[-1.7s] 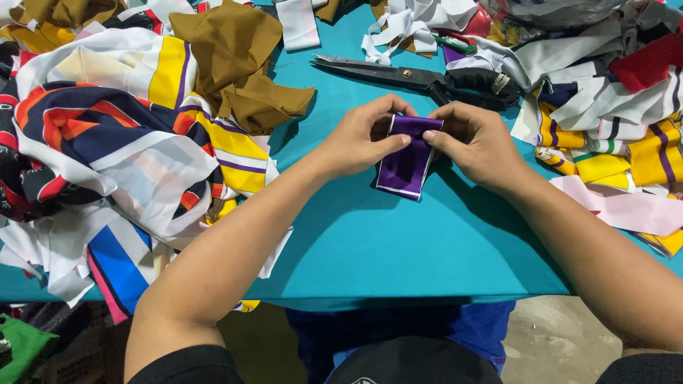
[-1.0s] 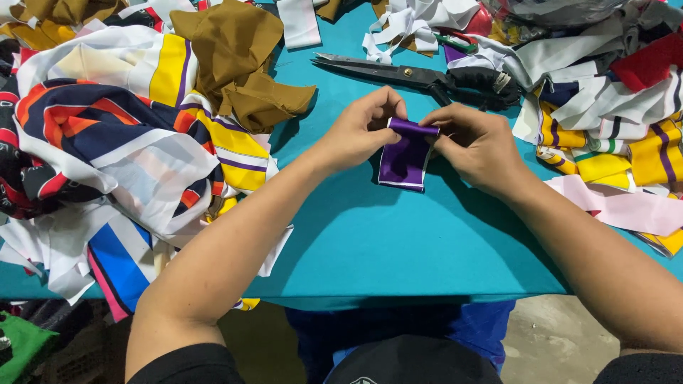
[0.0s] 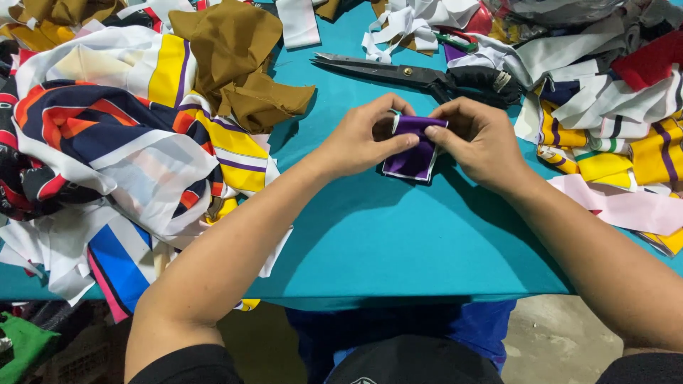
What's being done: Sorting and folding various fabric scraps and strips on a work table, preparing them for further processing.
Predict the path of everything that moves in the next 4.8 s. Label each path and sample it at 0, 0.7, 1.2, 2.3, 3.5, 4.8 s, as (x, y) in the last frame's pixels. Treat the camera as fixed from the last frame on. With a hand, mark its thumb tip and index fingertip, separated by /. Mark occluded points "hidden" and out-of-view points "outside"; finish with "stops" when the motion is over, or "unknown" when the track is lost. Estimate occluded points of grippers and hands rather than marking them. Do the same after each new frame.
purple fabric strip with white edges: (412, 149) (416, 148) (413, 148) (413, 142) (415, 132) (524, 63)
left hand: (413, 141)/(415, 121) (417, 144)/(407, 115) (414, 143)/(416, 130) (408, 139)/(408, 113) (411, 137)/(416, 120) (510, 68)/(518, 58)
right hand: (429, 130)/(426, 119) (429, 130)/(430, 121) (427, 133)/(424, 124) (422, 143)/(416, 126) (418, 143)/(414, 133) (480, 81)/(473, 84)

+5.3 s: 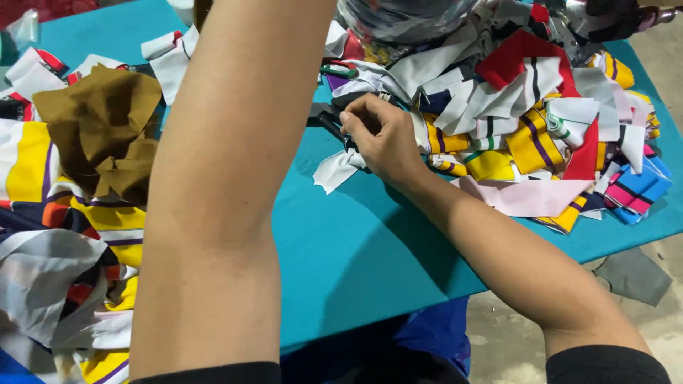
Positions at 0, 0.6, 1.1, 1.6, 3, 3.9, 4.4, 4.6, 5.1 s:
black and red patterned fabric strip: hidden hidden hidden hidden hidden (113, 89) (129, 96) (137, 100) (314, 98)
mustard brown fabric scrap: (105, 130) (105, 130) (105, 130) (105, 130) (98, 126) (152, 131) (116, 138) (96, 143) (96, 143)
large black tailor scissors: (323, 115) (323, 115) (323, 115) (278, 126) (266, 130) (241, 140) stops
right hand: (345, 114)/(340, 122) (367, 101)/(356, 84) (335, 136)/(316, 89) (335, 157)/(313, 107) (327, 137)/(312, 108) (341, 128)/(329, 97) (342, 128)/(332, 96) (326, 130)/(326, 81) (393, 82)/(387, 67)

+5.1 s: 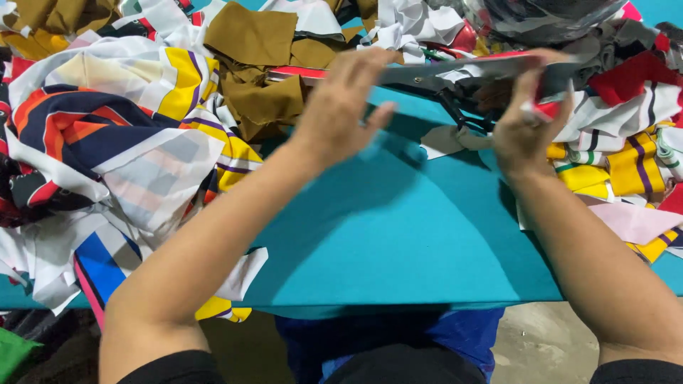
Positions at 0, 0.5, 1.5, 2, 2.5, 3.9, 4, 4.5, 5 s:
black and red patterned fabric strip: (448, 71) (459, 76) (386, 125) (399, 143) (425, 132) (411, 169) (409, 164) (408, 174) (410, 180)
mustard brown fabric scrap: (259, 69) (227, 64) (232, 70) stops
left hand: (395, 105)/(395, 59) (289, 84)/(291, 34) (367, 117)/(385, 98) (368, 140)/(386, 79) (413, 166)/(400, 180) (394, 137)/(389, 142) (385, 128)/(383, 131) (386, 134)/(389, 128) (397, 150)/(397, 147)
right hand: (530, 72)/(528, 56) (494, 82)/(497, 64) (408, 154)/(409, 100) (412, 163)/(397, 151) (442, 130)/(436, 94) (400, 152)/(395, 132) (399, 148)/(395, 124) (396, 159)/(385, 129) (396, 163)/(402, 108)

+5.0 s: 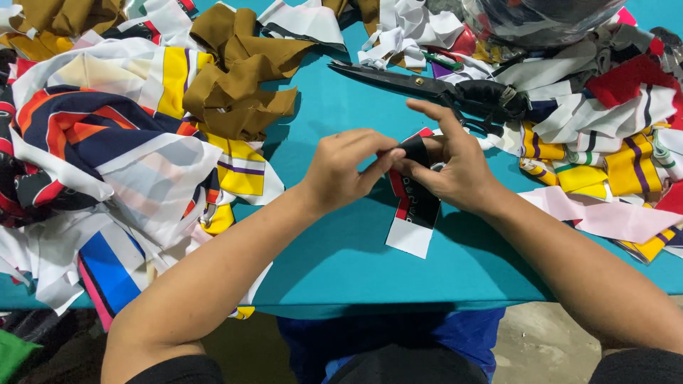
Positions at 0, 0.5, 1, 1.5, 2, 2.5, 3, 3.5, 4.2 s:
black and red patterned fabric strip: (414, 181) (402, 148) (365, 110) (387, 133) (376, 153) (377, 160) (363, 145) stops
left hand: (401, 152)/(401, 150) (360, 114)/(363, 125) (290, 72)/(293, 77) (301, 108)/(299, 126) (329, 137)/(335, 106) (397, 162)/(388, 150) (369, 131)/(363, 135) (367, 134)/(369, 130) (381, 151)/(387, 137)
right hand: (399, 166)/(404, 112) (395, 158)/(392, 149) (430, 135)/(422, 120) (439, 121)/(435, 112) (415, 144)/(406, 132) (409, 156)/(396, 128) (418, 152)/(411, 133) (425, 136)/(424, 128) (422, 134)/(418, 127)

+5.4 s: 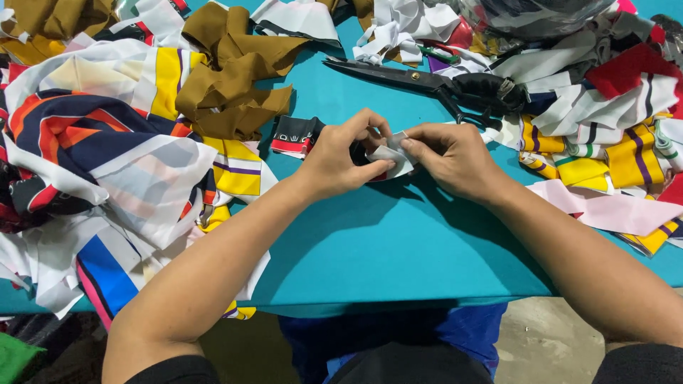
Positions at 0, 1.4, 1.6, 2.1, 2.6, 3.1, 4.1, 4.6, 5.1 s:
black and red patterned fabric strip: (361, 153) (396, 109) (393, 113) (395, 123) (395, 124) (394, 131) (401, 130) (349, 156) (337, 159)
left hand: (392, 159)/(390, 136) (324, 116)/(327, 117) (315, 112)/(315, 113) (324, 134)/(321, 122) (326, 146)/(325, 121) (316, 162)/(323, 123) (334, 162)/(333, 149) (317, 141)/(330, 127) (317, 143)/(329, 133)
right hand: (406, 139)/(391, 138) (500, 70)/(497, 77) (481, 82)/(481, 85) (482, 90)/(481, 94) (483, 90)/(482, 92) (483, 95)/(479, 102) (479, 74)/(478, 75) (353, 126)/(357, 127) (338, 139)/(342, 149)

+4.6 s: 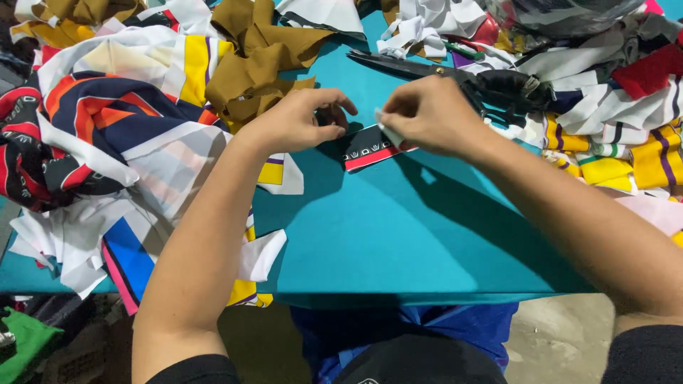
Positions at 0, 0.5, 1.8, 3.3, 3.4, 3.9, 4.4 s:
black and red patterned fabric strip: (374, 147) (363, 150) (388, 138) (401, 141) stops
left hand: (343, 132)/(356, 118) (343, 133)/(355, 124) (343, 138)/(354, 140) (363, 158)/(361, 143) (363, 159)/(361, 145) (390, 173)/(388, 137) (379, 167)/(375, 137)
right hand: (380, 117)/(383, 119) (367, 129)/(369, 139) (430, 118)/(434, 113) (438, 116)/(437, 113) (437, 117)/(436, 113) (439, 117)/(437, 114) (441, 121)/(437, 119)

